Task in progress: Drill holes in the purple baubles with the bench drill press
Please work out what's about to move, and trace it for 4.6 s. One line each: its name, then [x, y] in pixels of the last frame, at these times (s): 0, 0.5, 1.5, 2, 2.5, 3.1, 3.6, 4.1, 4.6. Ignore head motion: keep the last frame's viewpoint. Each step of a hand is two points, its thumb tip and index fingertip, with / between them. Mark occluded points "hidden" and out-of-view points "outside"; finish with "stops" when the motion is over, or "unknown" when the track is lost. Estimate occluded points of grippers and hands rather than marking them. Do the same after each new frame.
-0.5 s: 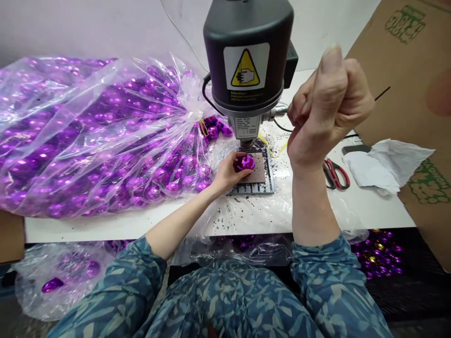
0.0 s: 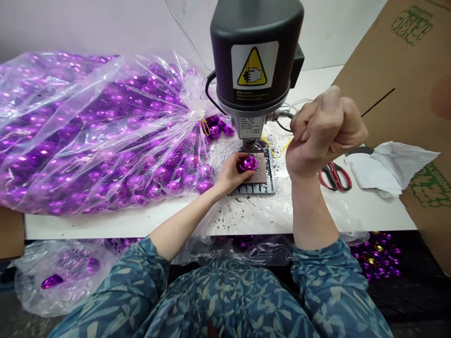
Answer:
drill press feed lever: [287, 115] [287, 120] [289, 108] [288, 105] [289, 106] [290, 108] [291, 110] [290, 110] [287, 116]
purple bauble: [248, 164] [247, 164] [256, 273] [234, 248] hidden hidden hidden hidden hidden
purple bauble: hidden hidden [209, 134] [212, 130] [223, 141] [240, 158] [249, 163] stops
left hand: [253, 172]/[248, 157] [253, 172]/[248, 157] [263, 272]/[270, 249] [223, 142]/[229, 136] unknown
right hand: [341, 91]/[320, 139] [314, 126]/[309, 154] [345, 13]/[325, 85] outside/[332, 86] [357, 18]/[319, 89] [359, 18]/[324, 96] [353, 28]/[324, 100] [354, 43]/[324, 112] [326, 104]/[316, 144]

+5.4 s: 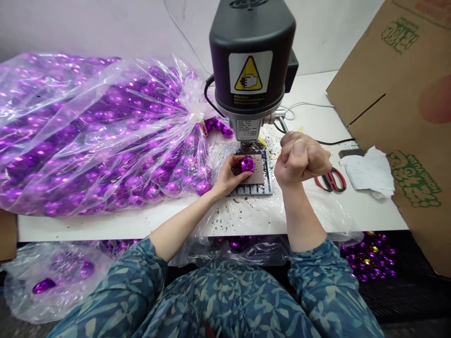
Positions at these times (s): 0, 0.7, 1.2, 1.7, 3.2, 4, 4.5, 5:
drill press feed lever: [283, 126] [283, 116] [283, 110] [284, 108] [285, 114] [282, 120] [283, 127] [285, 113]
purple bauble: [247, 165] [247, 255] hidden hidden hidden hidden hidden hidden
purple bauble: [228, 132] [228, 132] [228, 134] [228, 136] [247, 164] [246, 164] [246, 165] [257, 232]
left hand: [253, 173]/[244, 159] [241, 266]/[254, 257] unknown
right hand: [299, 140]/[300, 161] [335, 39]/[310, 82] [335, 34]/[315, 96] [339, 35]/[313, 102] [352, 62]/[315, 118] [311, 122]/[305, 152] [298, 140]/[302, 160] [324, 45]/[316, 90]

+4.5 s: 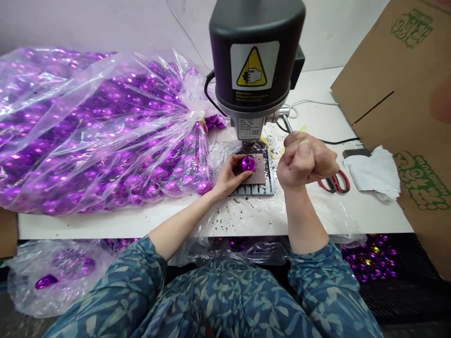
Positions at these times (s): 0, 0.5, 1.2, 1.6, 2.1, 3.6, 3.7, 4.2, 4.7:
drill press feed lever: [288, 125] [290, 110] [287, 108] [287, 106] [286, 106] [288, 110] [286, 110] [291, 111] [290, 113]
large plastic bag of purple baubles: [101, 132] [101, 132] [61, 133] [76, 133] [69, 128] [102, 136] stops
purple bauble: [248, 164] [258, 236] hidden hidden hidden hidden hidden hidden hidden
purple bauble: hidden hidden hidden hidden hidden [227, 160] [228, 158] [239, 161] [247, 164]
left hand: [254, 172]/[245, 158] [255, 243]/[257, 229] [205, 194]/[202, 176] [189, 178]/[183, 160] [187, 157]/[187, 137] [217, 149]/[227, 152] [224, 151]/[229, 155] [243, 167]/[236, 155] [251, 173]/[245, 158]
right hand: [304, 140]/[307, 161] [336, 34]/[326, 85] [350, 35]/[322, 116] [358, 32]/[320, 114] [355, 27]/[319, 114] [364, 44]/[320, 118] [363, 47]/[320, 119] [355, 58]/[321, 117] [356, 61]/[322, 120]

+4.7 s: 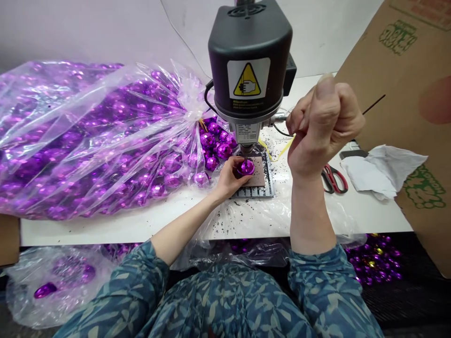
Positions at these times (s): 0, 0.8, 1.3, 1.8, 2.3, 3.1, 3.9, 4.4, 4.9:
purple bauble: [246, 167] [248, 167] [248, 167] [242, 173] [244, 246] hidden hidden hidden hidden
purple bauble: hidden hidden hidden hidden [220, 157] [230, 165] [248, 168] stops
left hand: [250, 176]/[244, 161] [251, 176]/[244, 161] [252, 176]/[244, 161] [249, 182]/[240, 169] [236, 264]/[253, 261] [226, 159]/[230, 152] [252, 175]/[245, 159] stops
right hand: [334, 76]/[312, 125] [318, 110]/[313, 150] [300, 139]/[300, 162] [327, 54]/[307, 114] [328, 58]/[301, 102] [323, 80]/[307, 123] [350, 89]/[312, 127] [314, 116]/[310, 150] [298, 142]/[299, 164]

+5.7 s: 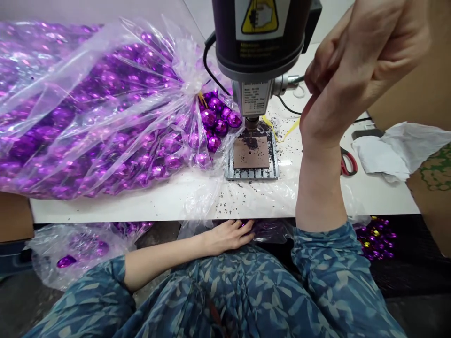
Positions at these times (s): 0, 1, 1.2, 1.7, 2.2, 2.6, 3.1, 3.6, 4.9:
drill press feed lever: [301, 79] [307, 69] [308, 72] [313, 71] [312, 72] [311, 71] [303, 85] [299, 90] [301, 69]
purple bauble: hidden [237, 144] [234, 147] [244, 147] [252, 147] [252, 147] [252, 147] [252, 147] hidden
left hand: [238, 241]/[254, 238] [229, 136]/[234, 136] [233, 135]/[238, 136] [248, 145]/[242, 139] [258, 153]/[249, 141] [257, 153]/[250, 139] [257, 153]/[250, 140] [257, 154]/[250, 140] [226, 133]/[231, 127]

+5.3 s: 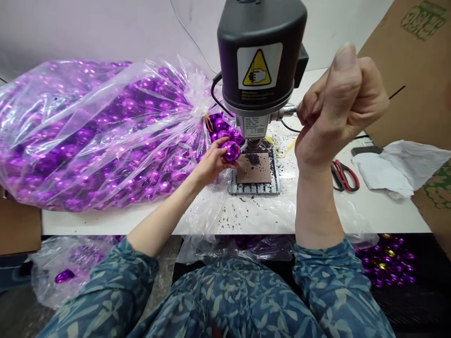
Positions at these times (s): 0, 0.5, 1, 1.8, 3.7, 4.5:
purple bauble: [230, 151] [244, 164] [247, 163] [253, 163] hidden hidden
left hand: [228, 149]/[231, 140] [247, 164]/[244, 158] [249, 160]/[247, 154] [257, 169]/[252, 155] unknown
right hand: [381, 51]/[326, 109] [369, 55]/[325, 109] [385, 60]/[328, 112] [356, 68]/[326, 117] [350, 21]/[323, 90] [357, 21]/[327, 99]

